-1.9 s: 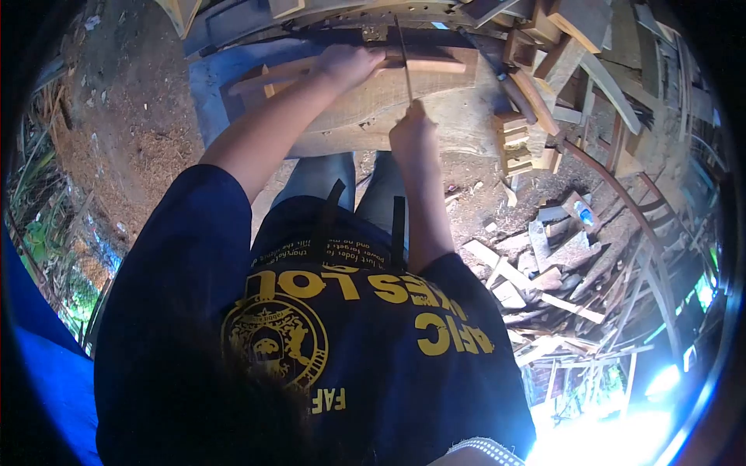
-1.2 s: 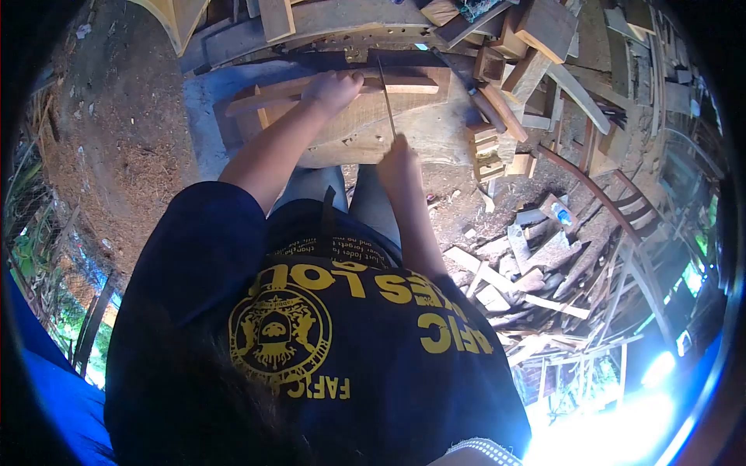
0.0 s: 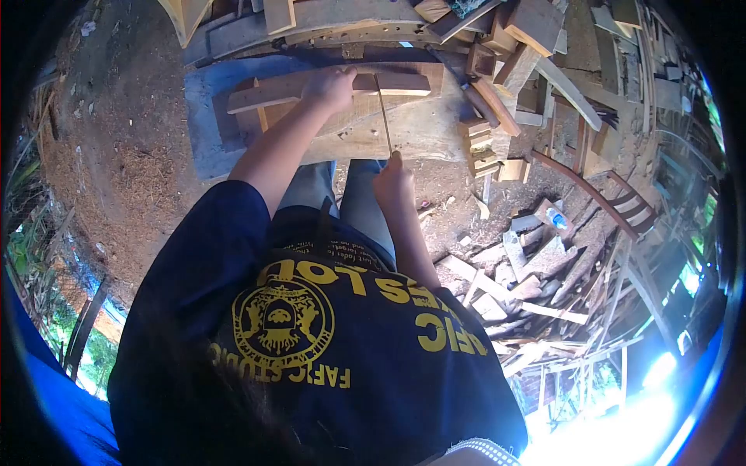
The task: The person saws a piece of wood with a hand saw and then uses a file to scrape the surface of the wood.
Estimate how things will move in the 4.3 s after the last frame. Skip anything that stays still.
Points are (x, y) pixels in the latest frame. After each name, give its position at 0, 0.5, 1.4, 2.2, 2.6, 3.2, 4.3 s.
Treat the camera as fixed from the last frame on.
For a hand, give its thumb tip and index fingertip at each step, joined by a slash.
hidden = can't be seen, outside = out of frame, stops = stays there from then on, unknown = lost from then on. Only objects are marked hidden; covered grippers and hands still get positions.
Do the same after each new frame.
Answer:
thin metal hand saw blade: (384, 114) (380, 101) (376, 94) (376, 82) (378, 91) (378, 98) (379, 114)
left hand: (342, 89)/(347, 75) (343, 95)/(351, 74) (348, 105)/(350, 79) (351, 103)/(349, 82) stops
right hand: (387, 169)/(392, 155) (383, 153)/(389, 142) (376, 138)/(378, 138) (375, 124)/(376, 124) (372, 131)/(379, 128) (377, 143)/(378, 142) (375, 156)/(375, 152)

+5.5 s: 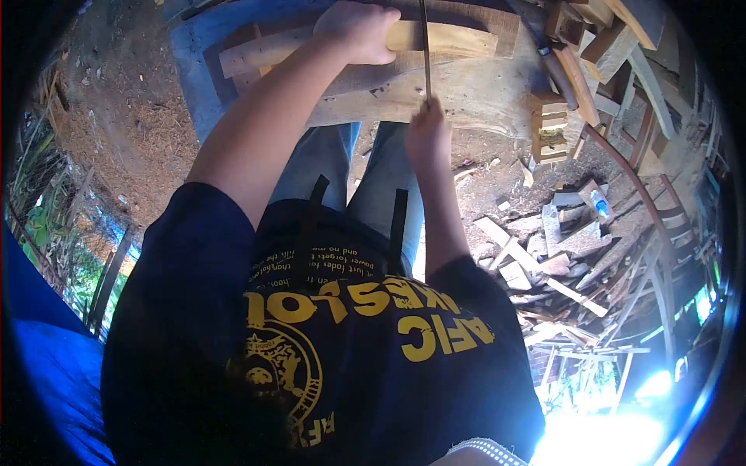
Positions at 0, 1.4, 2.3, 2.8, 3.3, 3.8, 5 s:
curved wooden slat: (356, 36) (356, 40) (359, 35) (361, 34) (358, 35) (356, 37) (349, 56)
thin metal hand saw blade: (425, 49) (426, 54) (423, 22) (426, 74) (425, 52) (424, 21) (426, 65)
right hand: (421, 111)/(422, 106) (421, 102)/(421, 102) (417, 86)/(420, 79) (423, 129)/(422, 125) (418, 109)/(422, 102) (419, 85)/(420, 83) (421, 127)/(423, 123)

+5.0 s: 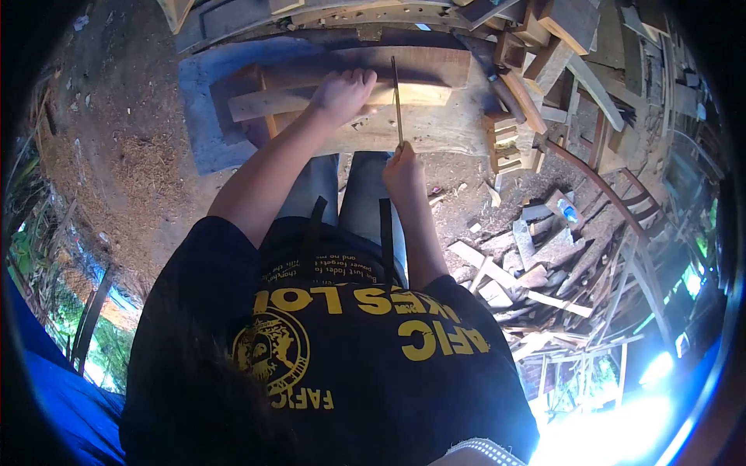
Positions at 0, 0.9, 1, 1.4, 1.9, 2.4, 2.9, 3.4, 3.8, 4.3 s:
curved wooden slat: (338, 96) (331, 66) (332, 70) (330, 70) (329, 67) (330, 65) (331, 73) stops
thin metal hand saw blade: (397, 100) (393, 80) (389, 60) (388, 62) (390, 75) (386, 51) (387, 55) (397, 80) stops
left hand: (369, 97)/(361, 77) (370, 70)/(354, 59) (371, 71)/(357, 59) (369, 70)/(358, 56) (364, 71)/(353, 54) (363, 69)/(353, 56) (366, 73)/(360, 63) (362, 72)/(358, 65) stops
right hand: (396, 150)/(397, 148) (395, 138)/(396, 135) (394, 115)/(395, 113) (391, 114)/(392, 112) (396, 127)/(393, 123) (392, 84)/(392, 83) (395, 108)/(395, 105) (402, 133)/(405, 127) (406, 140)/(408, 135) (407, 136)/(406, 135)

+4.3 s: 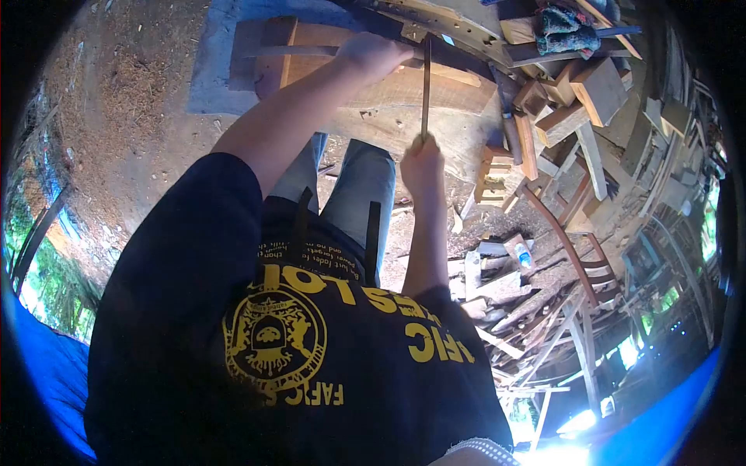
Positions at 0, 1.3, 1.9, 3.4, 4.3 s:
thin metal hand saw blade: (427, 86) (427, 59) (428, 90) (423, 99) (428, 63)
right hand: (418, 141)/(415, 140) (416, 108)/(415, 109) (423, 138)/(423, 138) (405, 149)/(406, 146) (409, 113)/(409, 110)

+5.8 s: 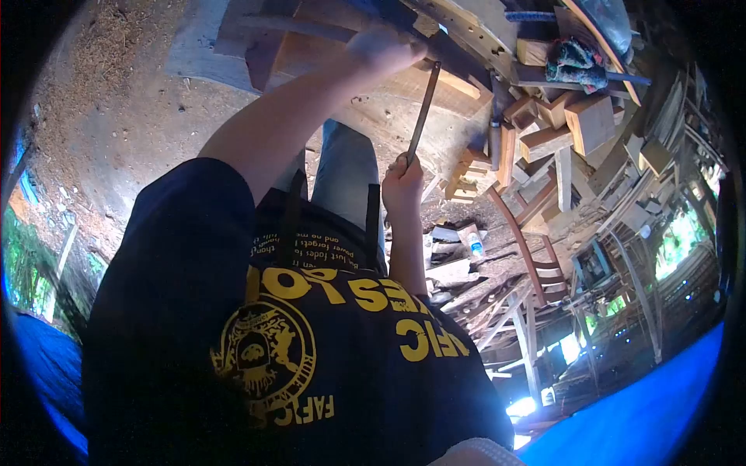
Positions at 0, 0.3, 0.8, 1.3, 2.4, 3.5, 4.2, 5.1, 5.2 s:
thin metal hand saw blade: (423, 113) (417, 121) (421, 100) (425, 97) (418, 108) (420, 97) (422, 91) (429, 70) (424, 83)
right hand: (401, 161)/(396, 161) (400, 172)/(398, 168) (397, 153)/(398, 146) (402, 152)/(401, 149) (402, 153)/(401, 150) (394, 143)/(394, 143) (400, 143)/(399, 138) (406, 126)/(407, 123) (400, 135)/(400, 133)

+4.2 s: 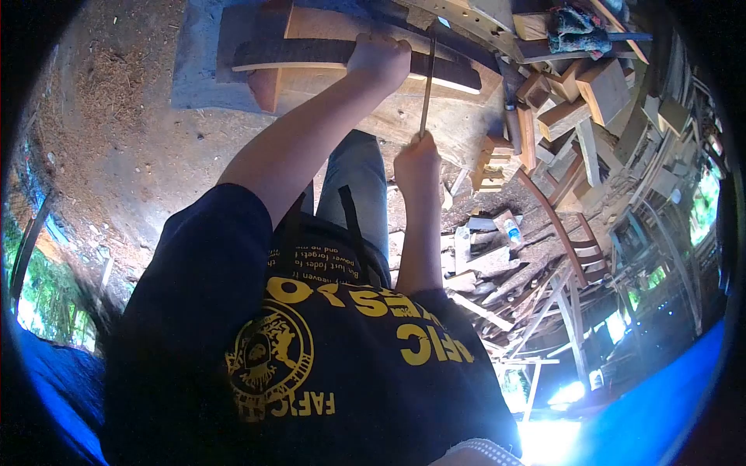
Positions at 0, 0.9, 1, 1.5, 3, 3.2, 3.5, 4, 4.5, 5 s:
thin metal hand saw blade: (428, 86) (431, 64) (428, 77) (426, 96) (429, 74) (428, 103) (434, 135) (457, 152) (434, 93) (426, 87)
left hand: (394, 57)/(393, 50) (394, 59)/(394, 54) (396, 60)/(396, 56) (394, 56)/(394, 52) (395, 57)/(392, 51) (396, 58)/(393, 53) (397, 63)/(393, 56) (389, 70)/(397, 53) (392, 67)/(396, 54) (393, 74)/(397, 55)
right hand: (415, 142)/(414, 136) (419, 123)/(420, 121) (414, 134)/(415, 132) (417, 148)/(416, 146) (418, 124)/(417, 128) (418, 158)/(415, 158) (422, 189)/(414, 196) (425, 204)/(425, 198) (410, 146)/(412, 140) (412, 136)/(413, 133)

